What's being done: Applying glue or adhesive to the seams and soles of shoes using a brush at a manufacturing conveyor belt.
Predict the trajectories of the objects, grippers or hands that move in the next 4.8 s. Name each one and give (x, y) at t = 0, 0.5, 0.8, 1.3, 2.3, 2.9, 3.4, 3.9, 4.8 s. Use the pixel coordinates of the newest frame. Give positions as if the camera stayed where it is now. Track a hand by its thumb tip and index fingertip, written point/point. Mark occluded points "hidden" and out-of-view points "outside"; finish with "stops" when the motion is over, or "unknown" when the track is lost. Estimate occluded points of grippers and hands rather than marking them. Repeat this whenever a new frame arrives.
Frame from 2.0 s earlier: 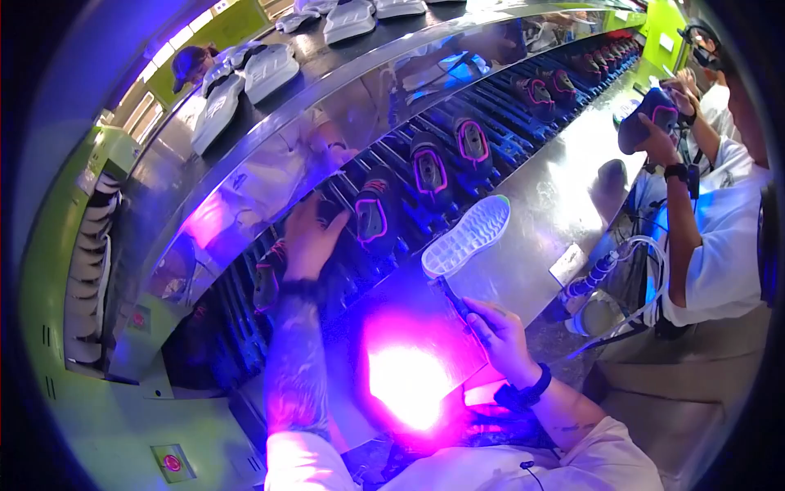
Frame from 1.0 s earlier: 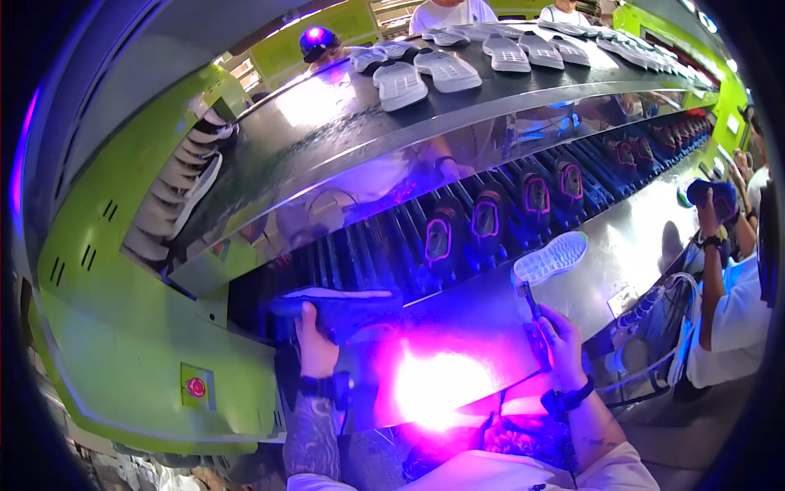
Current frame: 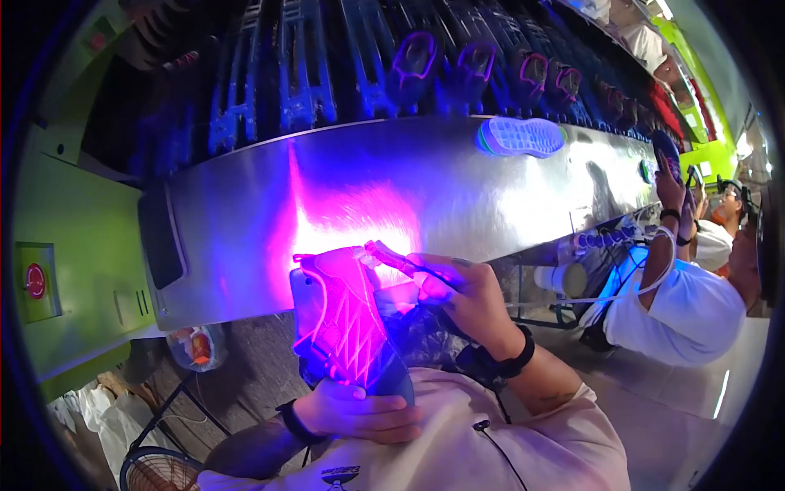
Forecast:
glue brush: (405, 263) (405, 307) (398, 303) (412, 334) (482, 333) (397, 271) (410, 271) (424, 304) (413, 311)
black shoe upper with pink trim: (350, 322) (342, 326) (338, 325) (338, 338) (367, 304) (294, 243) (344, 337) (338, 333) (331, 348)
left hand: (381, 417)/(416, 427) (385, 422)/(415, 429) (380, 426)/(409, 430) (387, 437)/(406, 435) (420, 355)/(382, 274) (301, 301)/(254, 177) (359, 422)/(302, 282) (354, 419)/(304, 272) (354, 409)/(285, 252)
right hand: (424, 279)/(416, 256) (428, 331)/(421, 303) (422, 326)/(416, 297) (436, 359)/(428, 332) (519, 347)/(527, 323) (413, 292)/(412, 259) (459, 314)/(448, 270) (451, 331)/(451, 291) (446, 344)/(449, 310)

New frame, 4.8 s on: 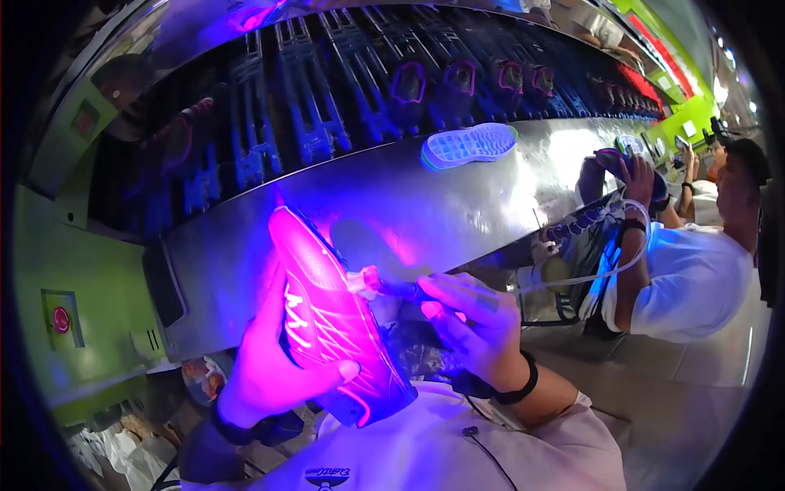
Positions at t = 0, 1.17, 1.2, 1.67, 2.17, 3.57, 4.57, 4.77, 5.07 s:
glue brush: (395, 287) (403, 308) (402, 308) (416, 309) (425, 310) (426, 179) (445, 194) (444, 198) (339, 253)
black shoe upper with pink trim: (334, 319) (311, 317) (309, 317) (317, 335) (332, 347) (399, 90) stops
black shoe upper with pink trim: hidden hidden hidden hidden hidden hidden (184, 134) (217, 141) (255, 296)
left hand: (355, 369)/(295, 253) (256, 282)/(280, 266) (255, 281)/(284, 267) (253, 316)/(319, 300) (299, 346)/(359, 347) (254, 77)/(242, 63) (223, 135)/(205, 98) (230, 165)/(204, 111) (293, 318)/(207, 266)
right hand: (426, 313)/(422, 283) (449, 325)/(437, 294) (452, 323)/(438, 292) (473, 311)/(460, 286) (465, 312)/(460, 288) (438, 206)/(433, 187) (457, 213)/(450, 200) (452, 213)/(446, 200) (349, 272)/(343, 240)

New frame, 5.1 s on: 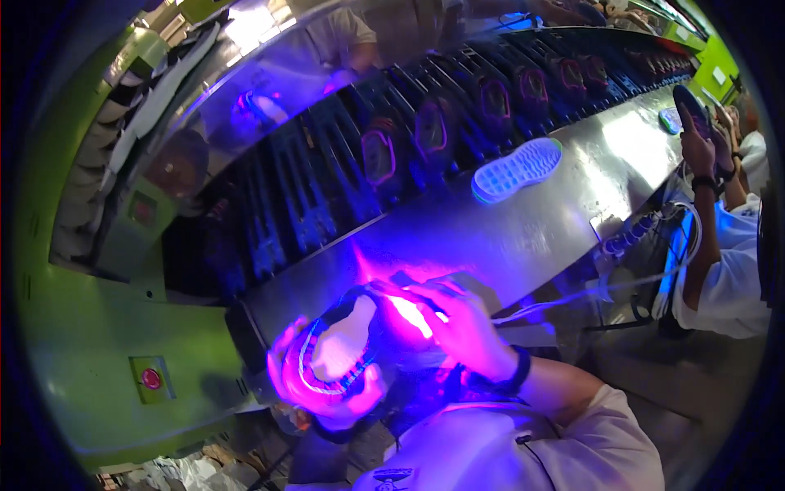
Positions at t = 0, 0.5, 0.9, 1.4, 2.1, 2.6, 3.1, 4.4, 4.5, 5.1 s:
glue brush: (411, 298) (439, 330) (442, 326) (446, 366) (457, 386) (483, 396) (490, 364) (432, 346) (437, 349) (459, 367)
black shoe upper with pink trim: (340, 347) (398, 389) (406, 382) (400, 386) (400, 395) (406, 385) (394, 358) (394, 378) stops
left hand: (374, 361)/(296, 329) (440, 455)/(441, 449) (442, 461)/(469, 461) (443, 466)/(468, 467) (442, 468)/(433, 450) (448, 413)/(410, 405) (447, 374)/(386, 321) (411, 444)/(375, 355) (409, 445)/(373, 351) (408, 432)/(355, 352)
right hand: (422, 313)/(413, 286) (451, 341)/(443, 321) (455, 337)/(452, 321) (466, 383)/(458, 361) (480, 399)/(471, 378) (510, 415)/(503, 389) (523, 371)/(514, 351) (466, 363)/(453, 336) (467, 368)/(457, 341) (481, 387)/(475, 362)

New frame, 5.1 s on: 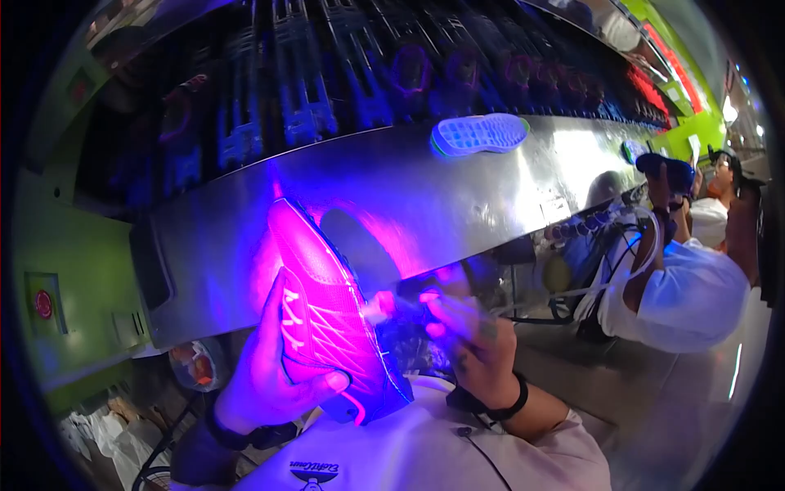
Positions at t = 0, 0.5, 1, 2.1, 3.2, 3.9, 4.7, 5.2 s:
glue brush: (407, 308) (391, 322) (395, 321) (431, 336) (383, 269) (416, 201) (423, 208) (416, 193)
black shoe upper with pink trim: (331, 313) (308, 308) (291, 302) (331, 348) (323, 274) (356, 74) (374, 74) (374, 74)
black shoe upper with pink trim: (178, 113) (178, 113) (178, 113) (178, 113) (178, 113) (178, 113) (296, 62) (319, 73)
left hand: (342, 385)/(283, 274) (306, 355)/(256, 264) (269, 317)/(236, 260) (257, 324)/(337, 325) (273, 279)/(308, 241) (343, 68)/(321, 39) (264, 90)/(259, 80) (184, 169)/(190, 159)
right hand: (430, 335)/(429, 302) (421, 344)/(417, 313) (431, 345)/(423, 315) (492, 320)/(485, 306) (393, 298)/(384, 267) (424, 225)/(425, 201) (434, 225)/(432, 205) (428, 222)/(431, 193)

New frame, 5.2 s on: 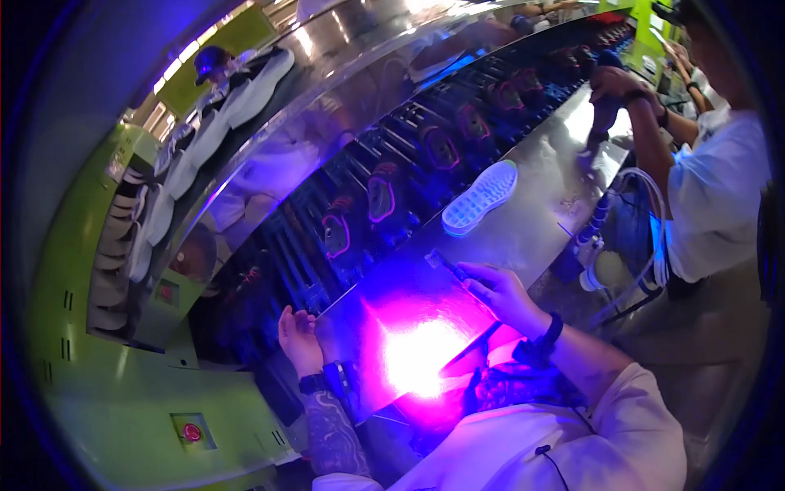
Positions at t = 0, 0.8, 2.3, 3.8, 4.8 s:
glue brush: (451, 270) (491, 245) (508, 223) (498, 205) (491, 217)
left hand: (287, 315)/(288, 307) (292, 321)/(290, 320) (276, 337)/(276, 335) (315, 302)/(320, 298) (318, 309)/(319, 303)
right hand: (469, 286)/(463, 264) (500, 260)/(495, 240) (520, 239)/(512, 227) (489, 202)/(482, 193) (500, 226)/(494, 215)

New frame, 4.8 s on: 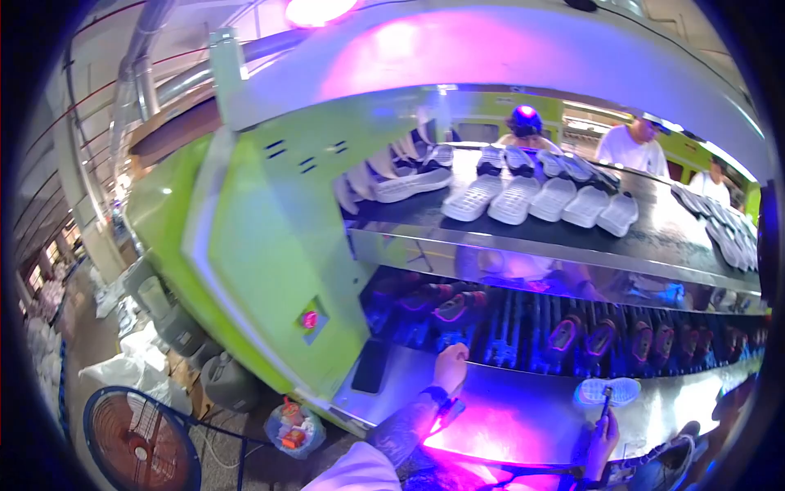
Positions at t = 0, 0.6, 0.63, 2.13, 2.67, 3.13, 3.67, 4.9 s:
glue brush: (606, 408) (598, 413) (598, 412) (592, 409) (590, 409) (512, 439) (501, 435) (485, 467)
black shoe upper with pink trim: (456, 307) (456, 307) (456, 307) (493, 305) (481, 347) (470, 422) (458, 445) (463, 441)
left hand: (456, 357)/(462, 355) (444, 355)/(450, 363) (444, 355)/(450, 363) (500, 311)/(502, 283) (477, 375)/(477, 326) (441, 489)/(451, 471) outside outside
right hand: (605, 418)/(607, 408) (598, 421)/(599, 415) (598, 421)/(599, 414) (594, 418)/(594, 412) (589, 421)/(594, 412) (514, 448)/(520, 433) (506, 446)/(507, 435) (490, 480)/(495, 464)

